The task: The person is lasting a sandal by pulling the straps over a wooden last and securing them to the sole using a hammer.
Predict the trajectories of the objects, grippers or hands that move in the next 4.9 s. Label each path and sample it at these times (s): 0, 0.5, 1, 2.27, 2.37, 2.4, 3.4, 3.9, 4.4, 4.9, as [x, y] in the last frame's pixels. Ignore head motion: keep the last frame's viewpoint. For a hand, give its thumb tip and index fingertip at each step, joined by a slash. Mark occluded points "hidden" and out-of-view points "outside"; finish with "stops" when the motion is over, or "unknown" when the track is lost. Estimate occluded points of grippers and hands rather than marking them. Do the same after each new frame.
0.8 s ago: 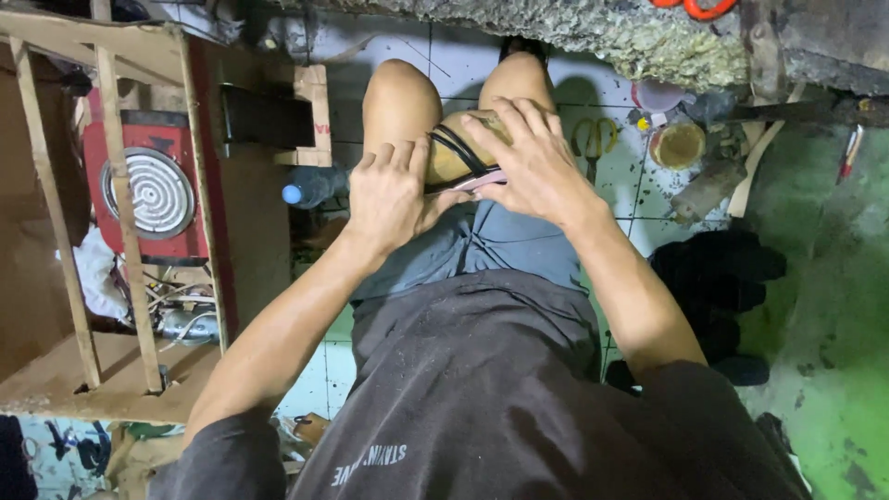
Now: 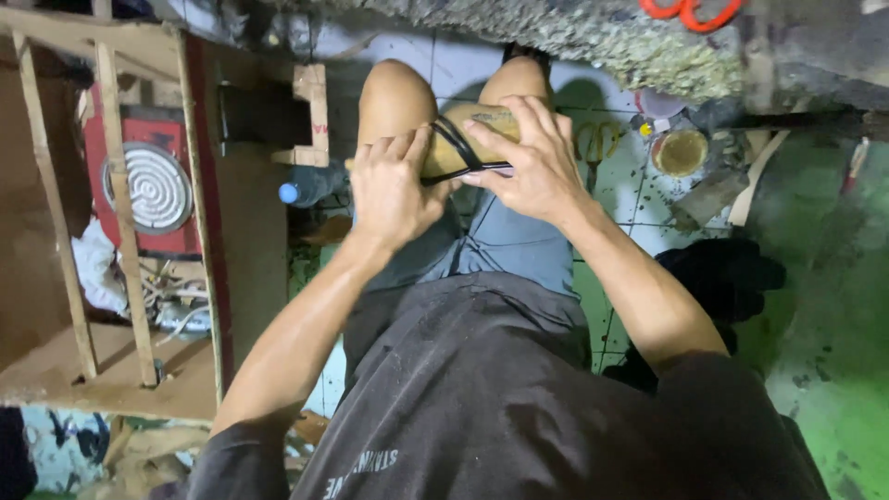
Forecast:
pink-soled sandal with black straps on a wooden last: [458, 147] [486, 147] [487, 153] [483, 164] [484, 171] [488, 169] [484, 172] [486, 167] [488, 174] [478, 162]
metal hammer with wooden handle: hidden hidden hidden [538, 221] [488, 207] [498, 196] [557, 261] [519, 198] [706, 43] [548, 253]
left hand: [455, 190]/[427, 128] [470, 177]/[435, 137] [477, 176]/[442, 131] [472, 205]/[439, 151] [473, 209]/[440, 152] [473, 207]/[440, 150] [465, 219]/[440, 146] [461, 216]/[438, 146] [467, 231]/[446, 145] [459, 208]/[445, 134]
right hand: [469, 179]/[467, 125] outside unknown

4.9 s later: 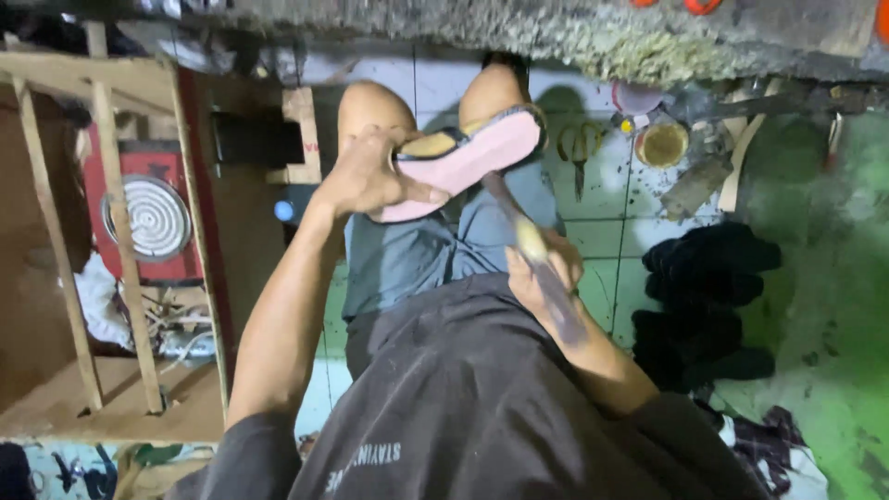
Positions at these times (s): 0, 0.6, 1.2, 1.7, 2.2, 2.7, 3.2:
pink-soled sandal with black straps on a wooden last: [456, 164] [467, 190] [441, 163] [457, 153] [466, 171] [452, 206] [444, 230]
metal hammer with wooden handle: [532, 247] [583, 161] [650, 49] stops
left hand: [441, 207]/[423, 141] [465, 221]/[441, 169] [428, 214]/[410, 151] [463, 189]/[447, 139] [444, 205]/[438, 200] [423, 203]/[416, 173] [413, 188]/[431, 198]
right hand: [507, 247]/[520, 247] [589, 48]/[615, 4] [500, 193]/[460, 153] [470, 184]/[471, 143] [453, 212]/[493, 144] [455, 206]/[469, 179] [460, 209]/[460, 188]

